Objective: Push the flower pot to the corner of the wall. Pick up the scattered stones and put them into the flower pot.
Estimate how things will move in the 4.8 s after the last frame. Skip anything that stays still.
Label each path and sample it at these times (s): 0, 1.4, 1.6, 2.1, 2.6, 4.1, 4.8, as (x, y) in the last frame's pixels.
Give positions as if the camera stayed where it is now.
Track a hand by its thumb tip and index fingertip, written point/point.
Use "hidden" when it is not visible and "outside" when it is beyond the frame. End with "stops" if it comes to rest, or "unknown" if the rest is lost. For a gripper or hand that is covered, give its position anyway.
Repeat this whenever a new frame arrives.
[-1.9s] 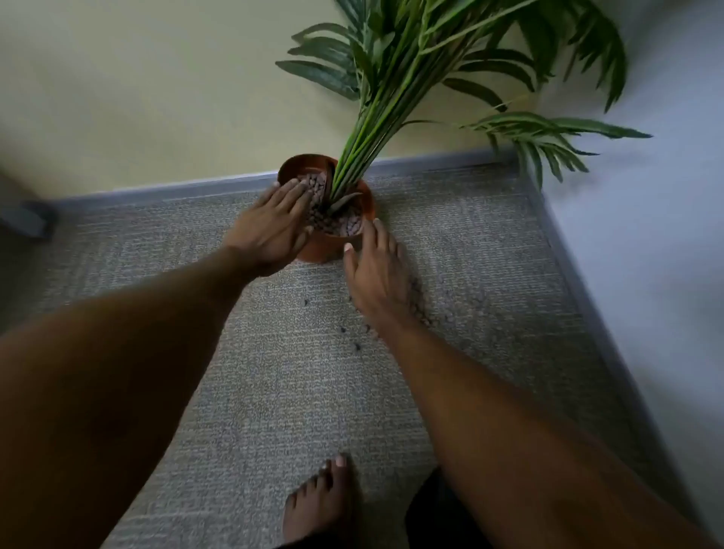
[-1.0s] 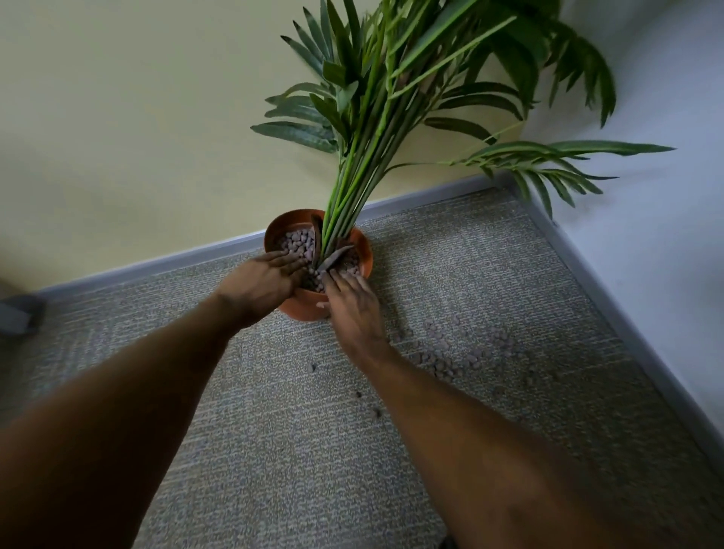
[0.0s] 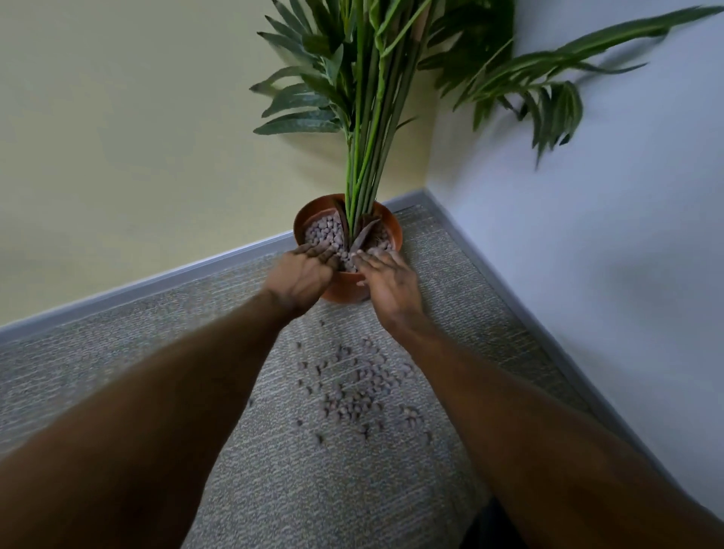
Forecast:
orange flower pot with green plant: (348, 246) (406, 230) stops
handful of small stones: hidden hidden hidden hidden hidden (311, 378) (332, 356)
left hand: (329, 271)/(336, 250) (386, 257)/(394, 224) (388, 263)/(396, 222) (311, 323)/(314, 287) (263, 386)/(257, 365) (300, 389)/(301, 377) (338, 356)/(336, 349)
right hand: (371, 282)/(361, 256) (420, 264)/(421, 234) (418, 265)/(421, 231) (375, 298)/(376, 273) (321, 338)/(310, 314) (315, 383)/(310, 368) (335, 344)/(324, 352)

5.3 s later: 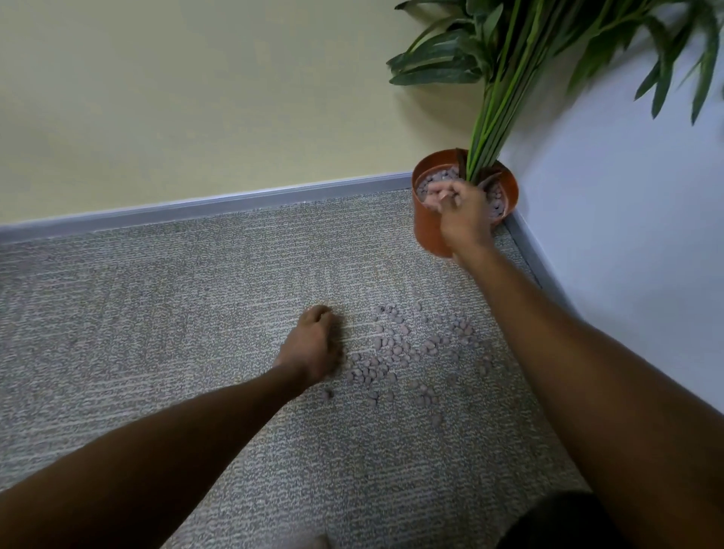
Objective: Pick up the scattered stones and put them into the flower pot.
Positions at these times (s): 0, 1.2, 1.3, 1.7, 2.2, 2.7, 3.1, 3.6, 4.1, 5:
handful of small stones: hidden hidden hidden (386, 326) (391, 348) (411, 338) (473, 204) hidden hidden hidden
left hand: (333, 342)/(333, 313) (345, 359)/(350, 333) (342, 363)/(350, 339) (344, 361)/(358, 346) (359, 367)/(372, 355) (350, 363)/(357, 360) (368, 354)/(379, 346) (361, 358)/(365, 358) (421, 238)/(421, 236) (430, 318)/(426, 293)
right hand: (440, 198)/(430, 192) (397, 317)/(380, 287) (394, 326)/(377, 299) (392, 341)/(381, 325) (394, 360)/(388, 352) (414, 348)/(410, 344) (456, 217)/(458, 208) (468, 228)/(469, 226) (464, 318)/(464, 312) (460, 349)/(467, 306)

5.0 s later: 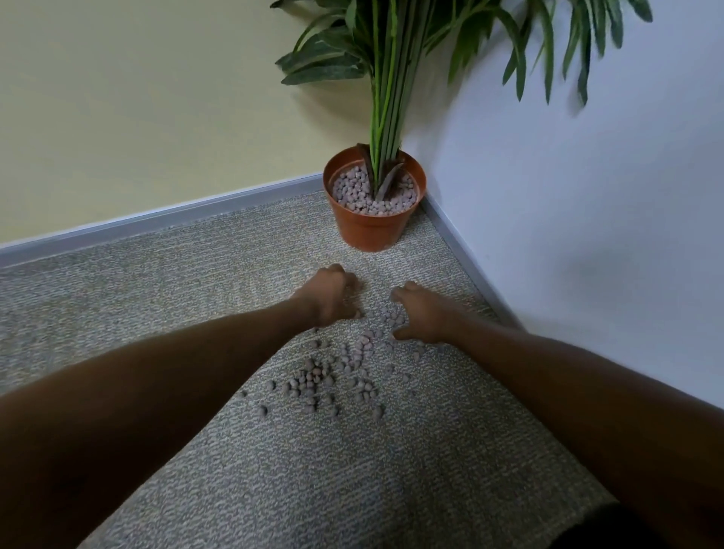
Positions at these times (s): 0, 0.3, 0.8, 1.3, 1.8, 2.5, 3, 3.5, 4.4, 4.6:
handful of small stones: hidden hidden (354, 339) (347, 332) (355, 317) (360, 186) (348, 176) hidden hidden hidden
left hand: (358, 313)/(353, 289) (330, 359)/(321, 312) (334, 347)/(337, 337) (337, 345)/(340, 340) (361, 324)/(362, 317) (309, 352)/(312, 343) (291, 362)/(300, 349) (283, 366)/(294, 345) (242, 430)/(257, 399) (241, 421)/(248, 416)
right hand: (392, 338)/(396, 295) (379, 359)/(381, 309) (364, 349)/(357, 334) (353, 338)/(351, 345) (364, 305)/(351, 315) (351, 173)/(346, 170) (351, 167)/(334, 164) (350, 270)/(338, 260) (323, 321)/(323, 333) (327, 329)/(324, 336)

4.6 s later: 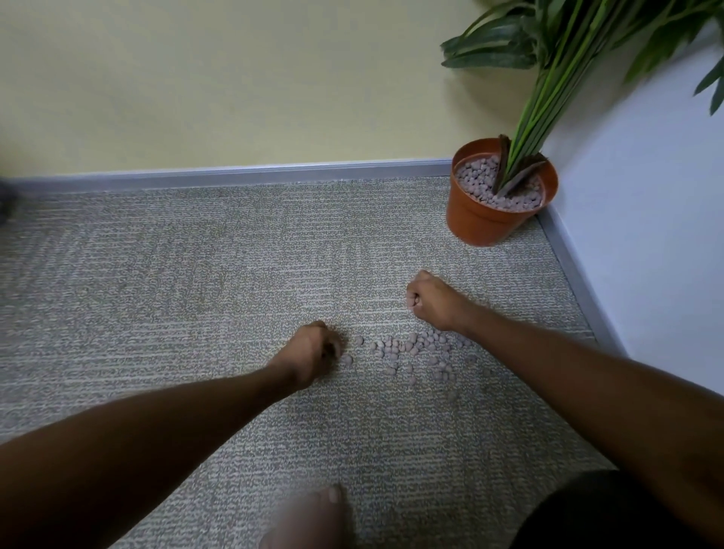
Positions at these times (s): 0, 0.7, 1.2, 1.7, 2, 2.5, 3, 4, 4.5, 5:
handful of small stones: hidden (387, 343) (396, 340) (438, 303) (528, 209) hidden hidden hidden hidden hidden
left hand: (331, 362)/(338, 360) (365, 356)/(370, 340) (381, 344)/(387, 342) (381, 346)/(383, 348) (377, 339)/(383, 341) (379, 333)/(380, 343) (449, 260)/(454, 263) (464, 203)/(469, 199) (402, 349)/(397, 312) (410, 364)/(408, 330)
right hand: (419, 306)/(416, 311) (389, 361)/(382, 334) (405, 335)/(400, 342) (434, 304)/(432, 303) (516, 217)/(512, 209) (531, 203)/(526, 191) (541, 233)/(534, 236) (513, 299)/(509, 303) (438, 340)/(438, 299) (432, 343)/(432, 332)

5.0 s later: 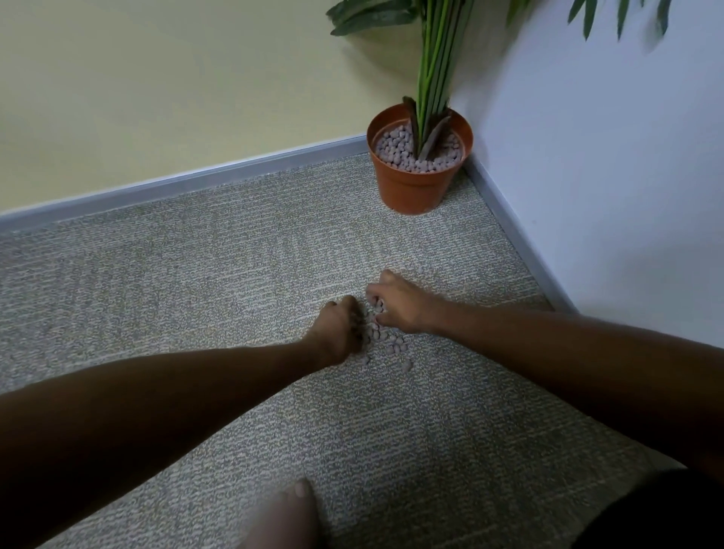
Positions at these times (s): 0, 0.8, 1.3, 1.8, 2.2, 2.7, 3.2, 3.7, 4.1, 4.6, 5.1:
handful of small stones: (377, 306) (388, 301) (411, 231) (398, 143) hidden hidden hidden hidden hidden hidden hidden
left hand: (359, 344)/(353, 311) (366, 326)/(370, 314) (371, 316)/(373, 312) (368, 307)/(371, 315) (363, 307)/(372, 313) (372, 206)/(379, 198) (406, 145)/(407, 135) (382, 197)/(387, 196) (386, 293)/(386, 273) (389, 309)/(394, 304) (392, 307)/(397, 306)
right hand: (378, 319)/(377, 308) (398, 300)/(392, 306) (409, 239)/(406, 237) (396, 143)/(395, 138) (400, 134)/(395, 126) (462, 185)/(461, 171) (446, 261)/(437, 247) (483, 264)/(481, 267) (453, 330)/(453, 273) (443, 325)/(441, 296) (445, 302)/(440, 304)

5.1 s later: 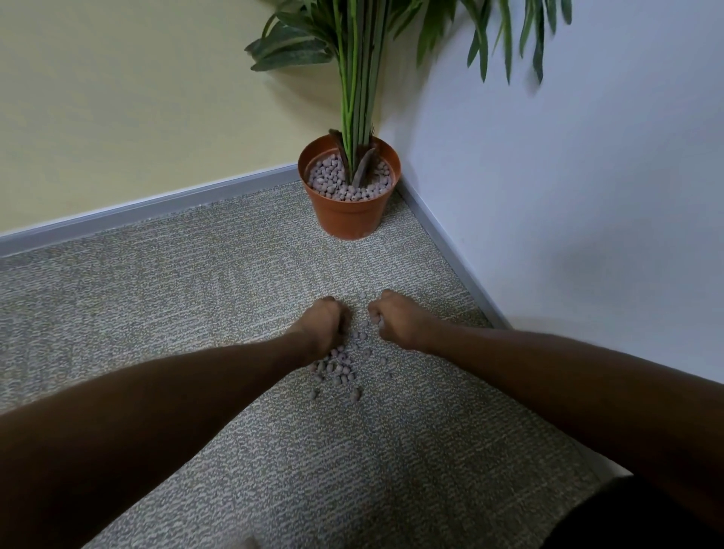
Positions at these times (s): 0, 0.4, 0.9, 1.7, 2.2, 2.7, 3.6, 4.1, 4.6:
handful of small stones: (379, 319) (378, 299) (389, 175) hidden hidden hidden hidden hidden hidden
handful of small stones: hidden hidden hidden (335, 365) (335, 365) (335, 365) (330, 350) (328, 333) (351, 311)
left hand: (336, 336)/(341, 335) (331, 338)/(338, 336) (326, 341)/(334, 340) (332, 272)/(329, 270) (348, 187)/(342, 180) (328, 237)/(331, 239) (321, 358)/(322, 360) (324, 342)/(321, 337) (320, 312)/(326, 310)
right hand: (389, 326)/(383, 328) (385, 297)/(381, 305) (381, 182)/(379, 171) (430, 196)/(428, 195) (387, 274)/(388, 279) (393, 288)/(391, 288) (328, 362)/(324, 345) (329, 340)/(332, 334) (336, 302)/(333, 303)

